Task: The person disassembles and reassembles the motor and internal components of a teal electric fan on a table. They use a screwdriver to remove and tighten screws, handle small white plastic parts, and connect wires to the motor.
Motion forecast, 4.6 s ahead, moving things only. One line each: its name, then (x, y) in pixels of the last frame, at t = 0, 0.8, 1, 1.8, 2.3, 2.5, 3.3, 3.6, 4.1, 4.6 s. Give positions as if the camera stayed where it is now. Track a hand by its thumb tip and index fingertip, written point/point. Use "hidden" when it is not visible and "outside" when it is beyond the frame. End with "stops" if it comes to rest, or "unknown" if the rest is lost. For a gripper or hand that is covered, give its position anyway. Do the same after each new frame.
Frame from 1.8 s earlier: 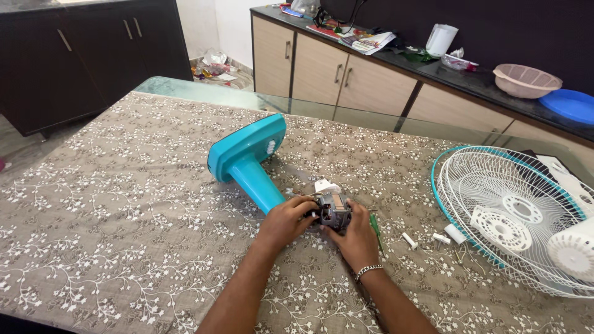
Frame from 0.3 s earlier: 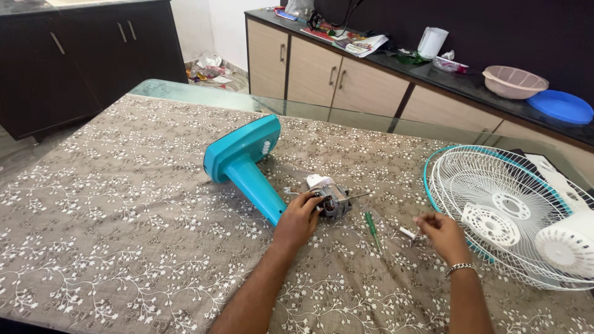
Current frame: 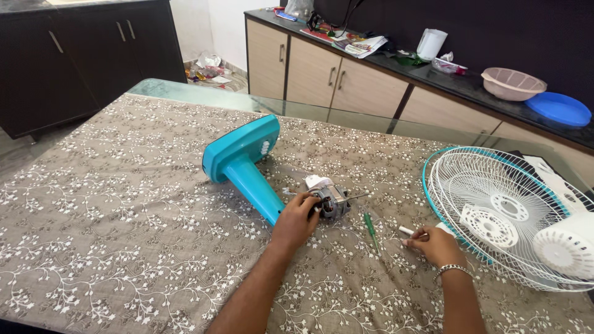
right hand: (404, 244)/(412, 241) (400, 251)/(397, 244) (394, 248)/(391, 240) (326, 232)/(324, 228) (316, 231)/(316, 227) (318, 234)/(317, 225) (322, 236)/(325, 232) (315, 228)/(317, 225) stops

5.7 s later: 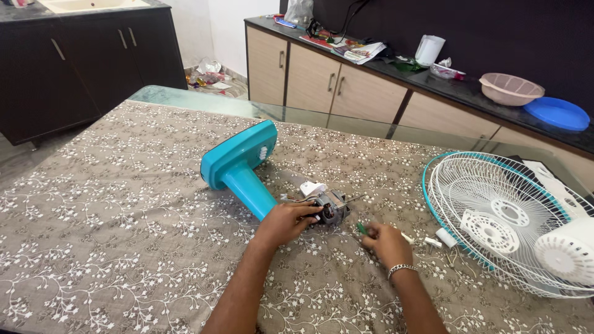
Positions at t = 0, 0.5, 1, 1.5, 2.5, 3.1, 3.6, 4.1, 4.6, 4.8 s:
green screwdriver: (362, 229) (331, 242) (333, 247) (332, 246) (327, 239) (325, 245) (323, 238) (320, 239) (321, 230) (322, 242)
right hand: (366, 243)/(367, 233) (324, 250)/(323, 241) (324, 251)/(328, 244) (326, 246)/(333, 243) (325, 241)/(331, 248) (317, 243)/(330, 246) (321, 241)/(324, 250) (320, 238)/(315, 245) (319, 237)/(325, 241) (320, 231)/(313, 238)

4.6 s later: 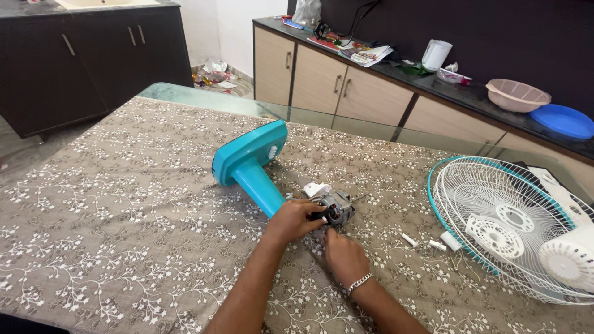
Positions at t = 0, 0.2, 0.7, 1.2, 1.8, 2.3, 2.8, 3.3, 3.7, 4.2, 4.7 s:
green screwdriver: (328, 229) (329, 242) (327, 226) (326, 241) (329, 234) (331, 237) (331, 234) (333, 232) (330, 244) (330, 228) (329, 240)
right hand: (326, 236)/(331, 240) (326, 230)/(320, 237) (326, 235)/(331, 237) (321, 233)/(316, 243) (327, 237)/(329, 232) (329, 240)/(333, 248) (329, 243)/(336, 247) (334, 241)/(333, 244) (327, 231)/(322, 243) (332, 236)/(334, 238) (327, 231)/(324, 240)

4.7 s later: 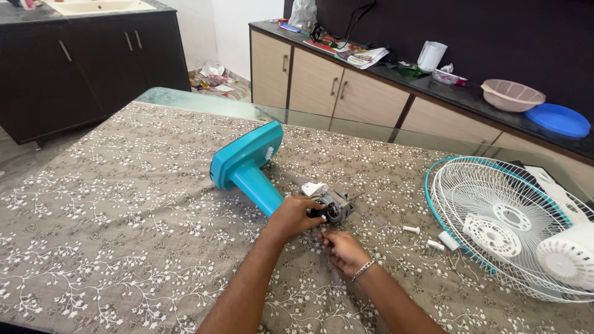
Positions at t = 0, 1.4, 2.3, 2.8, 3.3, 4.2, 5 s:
green screwdriver: (328, 240) (381, 224) (392, 242) stops
white plastic pin: (411, 229) (411, 229) (411, 229) (411, 229) (411, 229) (380, 201) (344, 222)
left hand: (321, 221)/(322, 206) (323, 225)/(330, 213) (278, 193)/(241, 187) (265, 188)/(242, 182) (274, 193)/(229, 188) (336, 226)/(335, 206) (338, 226)/(339, 214)
right hand: (326, 231)/(323, 240) (368, 224)/(377, 215) (339, 209)/(352, 198) (345, 211)/(354, 201) (347, 210)/(350, 199) (381, 209)/(379, 205) (349, 224)/(346, 223)

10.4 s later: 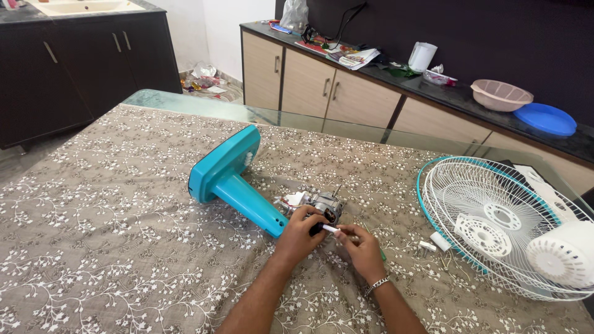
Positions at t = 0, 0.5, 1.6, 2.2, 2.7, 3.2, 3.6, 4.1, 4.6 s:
long metal screw: (351, 238) (352, 238) (346, 239) (349, 240) (347, 242) (376, 234) (395, 229) hidden hidden
left hand: (324, 233)/(324, 222) (324, 233)/(324, 221) (323, 234)/(325, 221) (323, 234)/(324, 222) (322, 234)/(325, 223) (322, 232)/(319, 211) (279, 201)/(270, 198) (262, 201)/(231, 200) (271, 205)/(250, 197)
right hand: (339, 236)/(338, 229) (337, 236)/(337, 227) (336, 238)/(333, 228) (338, 238)/(337, 227) (338, 241)/(337, 232) (370, 237)/(372, 230) (397, 238)/(401, 232) (341, 190)/(350, 182) (318, 212)/(323, 195)

